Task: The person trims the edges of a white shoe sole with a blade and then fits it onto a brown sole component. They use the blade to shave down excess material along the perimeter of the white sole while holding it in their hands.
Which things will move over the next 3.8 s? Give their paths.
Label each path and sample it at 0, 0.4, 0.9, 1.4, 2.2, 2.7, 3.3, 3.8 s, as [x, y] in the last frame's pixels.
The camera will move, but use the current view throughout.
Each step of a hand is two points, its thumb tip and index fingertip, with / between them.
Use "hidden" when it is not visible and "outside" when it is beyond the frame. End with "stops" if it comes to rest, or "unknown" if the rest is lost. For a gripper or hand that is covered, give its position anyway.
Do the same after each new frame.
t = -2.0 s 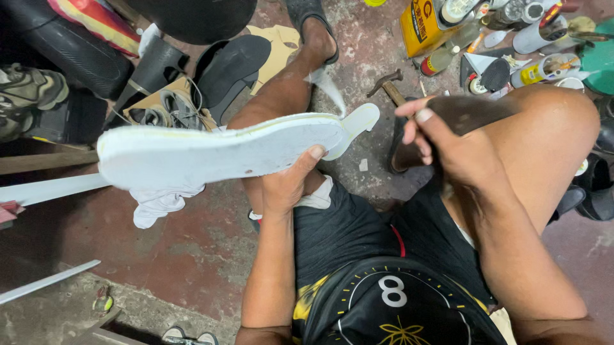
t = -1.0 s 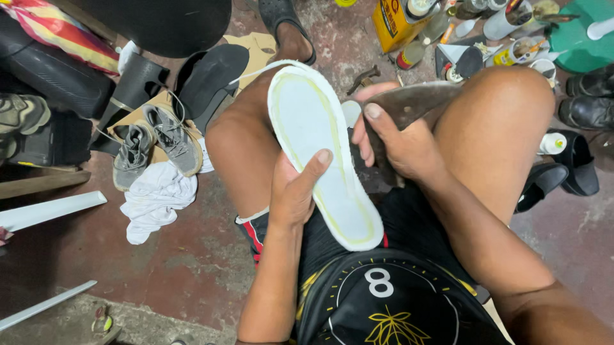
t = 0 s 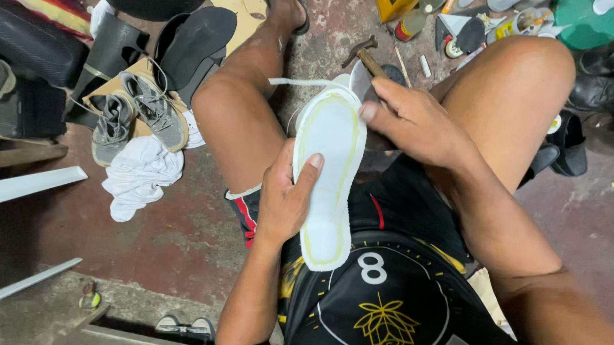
white shoe sole: [328, 177] [323, 184] [317, 193] [310, 220] [262, 206] [258, 203] [253, 198] [258, 200]
wide curved-blade knife: [369, 101] [349, 109] [367, 145] [357, 137] [348, 129] [352, 139] [355, 141] [351, 135]
left hand: [317, 157]/[321, 147] [321, 123]/[322, 106] [324, 121]/[329, 114] [324, 126]/[333, 125] [308, 114]/[324, 116] [304, 113]/[327, 112] [303, 111]/[314, 137] [309, 112]/[319, 133]
right hand: [361, 109]/[374, 108] [343, 137]/[356, 120] [358, 135]/[364, 137] [354, 127]/[354, 121] [337, 110]/[325, 97] [343, 121]/[328, 106] [343, 123]/[329, 107] [339, 117]/[347, 107]

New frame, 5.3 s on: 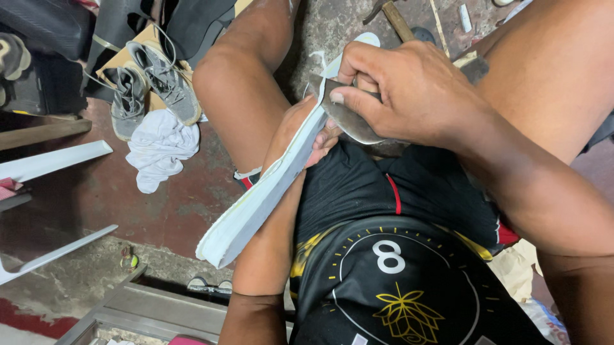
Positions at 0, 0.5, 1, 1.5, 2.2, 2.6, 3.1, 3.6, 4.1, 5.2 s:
white shoe sole: [269, 184] [266, 176] [266, 168] [271, 174] [266, 175] [272, 175] [268, 173] [276, 173] stops
wide curved-blade knife: [357, 119] [353, 122] [340, 144] [347, 122] [350, 121] [349, 119] [350, 120] [350, 107] [349, 119] [344, 127]
left hand: [321, 90]/[333, 103] [320, 86]/[339, 87] [316, 85]/[334, 88] [323, 91]/[339, 97] [326, 92]/[338, 100] [329, 93]/[339, 102] [327, 93]/[335, 102] [328, 98]/[337, 101] [333, 94]/[341, 103] [337, 93]/[347, 96]
right hand: [339, 97]/[352, 83] [338, 104]/[354, 88] [325, 132]/[336, 109] [331, 102]/[346, 82] [336, 102]/[350, 78] [336, 99]/[350, 79] [335, 99]/[350, 78] [339, 77]/[353, 63] [338, 98]/[349, 79] [336, 107]/[338, 91]

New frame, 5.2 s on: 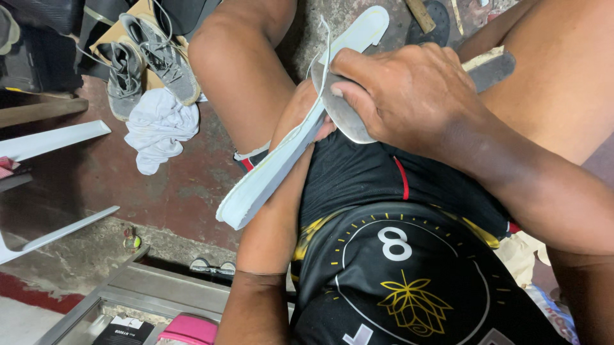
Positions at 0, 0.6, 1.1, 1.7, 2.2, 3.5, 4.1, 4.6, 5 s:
white shoe sole: [278, 161] [275, 155] [278, 153] [288, 142] [292, 147] [261, 75] [312, 172] [339, 115] [323, 131]
wide curved-blade knife: [349, 113] [341, 122] [348, 117] [344, 147] [342, 147] [383, 80] outside outside outside
left hand: [341, 76]/[351, 79] [342, 72]/[351, 71] [346, 78]/[354, 71] [353, 87]/[360, 68] [359, 95]/[363, 68] [154, 19]/[187, 19] [312, 90]/[385, 81] [319, 95]/[312, 50] [268, 50]/[280, 2]
right hand: [340, 91]/[343, 73] [332, 99]/[346, 77] [337, 95]/[357, 75] [330, 131]/[342, 112] [328, 132]/[338, 112] [327, 163]/[332, 100] [428, 93]/[385, 55] outside outside

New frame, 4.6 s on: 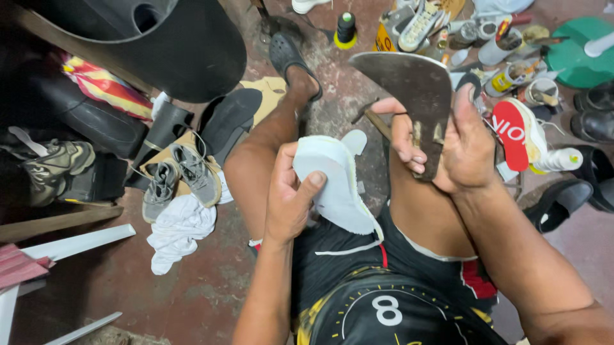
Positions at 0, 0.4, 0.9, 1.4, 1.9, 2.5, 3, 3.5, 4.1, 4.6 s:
white shoe sole: [334, 187] [324, 199] [342, 220] [348, 229] [343, 224] [340, 222] [334, 220] [331, 219] [328, 216] [326, 213]
wide curved-blade knife: [417, 94] [432, 72] [372, 119] [352, 127] [354, 136] [354, 138] [350, 149] [350, 158] [351, 170] [346, 169]
left hand: [320, 174]/[315, 149] [289, 149]/[296, 125] [313, 160]/[325, 138] [320, 165]/[330, 145] [317, 158]/[327, 139] [318, 153]/[329, 140] [311, 150]/[325, 134] [307, 147]/[323, 132] stops
right hand: [482, 83]/[383, 109] [411, 104]/[412, 91] [375, 104]/[370, 121] [354, 113]/[367, 122] [355, 125]/[370, 133] [357, 127]/[371, 134] [349, 140]/[368, 144] [348, 151]/[367, 153] [349, 162]/[371, 162] [344, 160]/[368, 160]

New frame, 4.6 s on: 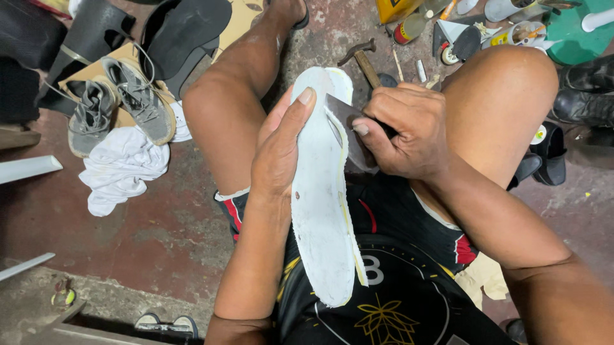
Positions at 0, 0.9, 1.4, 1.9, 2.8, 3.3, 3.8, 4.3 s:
white shoe sole: [321, 187] [317, 188] [317, 188] [313, 179] [312, 174] [314, 169] [302, 160] [285, 151]
wide curved-blade knife: [353, 134] [343, 140] [345, 156] [341, 151] [342, 155] [342, 155] [350, 186] [386, 140]
left hand: [306, 93]/[325, 74] [307, 98]/[332, 92] [309, 96]/[336, 92] [301, 89]/[329, 83] [303, 83]/[330, 78] [300, 81]/[320, 66] [281, 75]/[312, 64] [245, 79]/[286, 69]
right hand: [353, 123]/[381, 126] [344, 132]/[367, 129] [350, 144]/[380, 146] [345, 143]/[375, 148] [344, 146]/[374, 151] [344, 148]/[372, 151] [346, 175]/[373, 168] [385, 130]/[360, 138]

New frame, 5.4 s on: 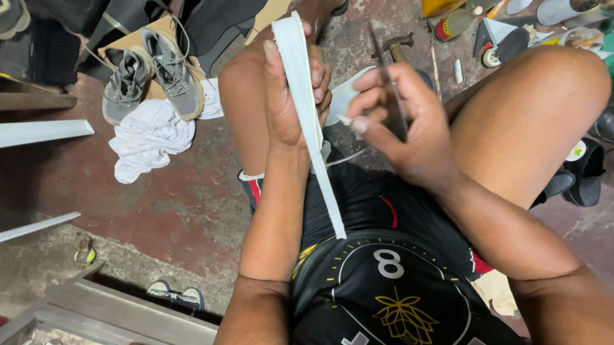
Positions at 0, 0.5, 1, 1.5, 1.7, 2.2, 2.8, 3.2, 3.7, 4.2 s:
white shoe sole: [309, 125] [329, 117] [336, 99] [350, 90] [377, 83] [438, 79] [479, 87] [485, 78] [490, 78] [485, 78]
wide curved-blade knife: [391, 88] [378, 77] [379, 74] [507, 128] [525, 115] [606, 95] [611, 58] outside [546, 121] [508, 115]
left hand: [265, 49]/[310, 39] [281, 57]/[309, 34] [298, 77]/[337, 39] [271, 66]/[328, 7] [284, 60]/outside [389, 94]/[393, 72] [436, 113]/[437, 102] [459, 127]/[458, 119] stops
right hand: [354, 127]/[360, 88] [342, 120]/[349, 78] [346, 115]/[359, 68] [463, 151]/[474, 115] [483, 149]/[485, 126] [536, 131]/[556, 90] [562, 82]/[552, 64] [566, 72]/outside [517, 132]/[577, 116] [492, 133]/[535, 133]

